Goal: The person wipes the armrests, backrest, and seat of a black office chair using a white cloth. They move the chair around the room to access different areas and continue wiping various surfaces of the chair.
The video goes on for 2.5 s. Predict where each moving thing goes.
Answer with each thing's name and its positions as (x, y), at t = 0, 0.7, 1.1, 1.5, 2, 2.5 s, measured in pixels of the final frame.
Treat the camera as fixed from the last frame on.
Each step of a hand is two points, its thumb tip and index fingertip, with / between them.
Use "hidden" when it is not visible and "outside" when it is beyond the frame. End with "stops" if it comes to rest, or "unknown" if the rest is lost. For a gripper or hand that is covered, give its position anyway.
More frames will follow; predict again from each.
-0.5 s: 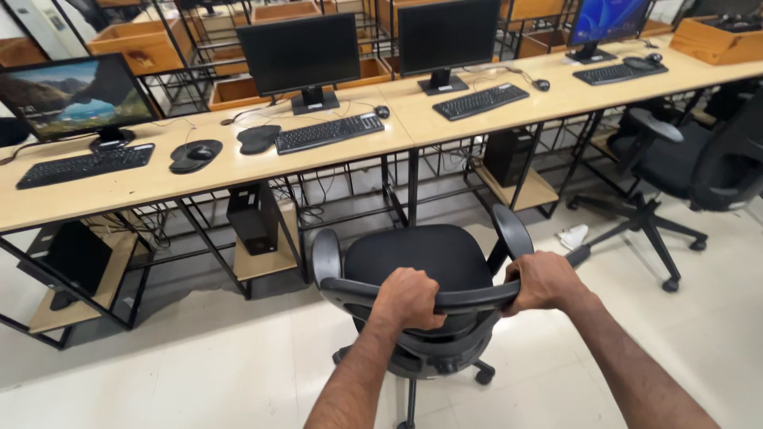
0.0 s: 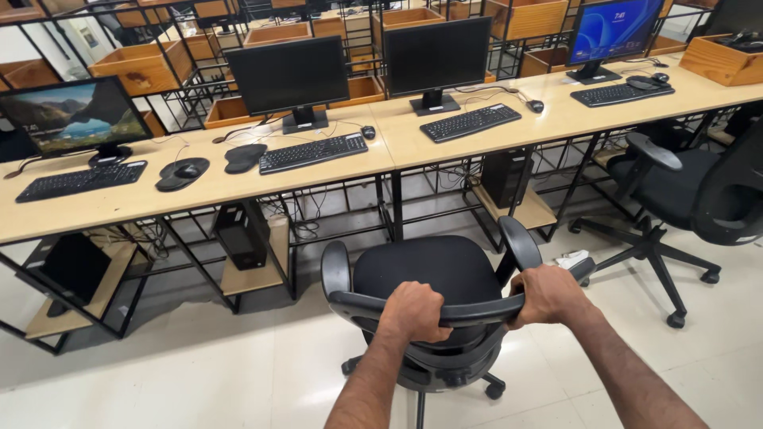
black office chair: (429, 310) (492, 265) (530, 241) (537, 233) (533, 224) (525, 220)
left hand: (444, 328)/(427, 315) (528, 275)/(514, 267) (533, 254)/(511, 239) (529, 246)/(506, 234) (530, 236)/(509, 222) (517, 232)/(500, 222)
right hand: (514, 326)/(521, 302) (593, 267)/(592, 248) (606, 243)/(603, 225) (602, 234)/(594, 215) (598, 223)/(590, 205) (583, 219)/(577, 202)

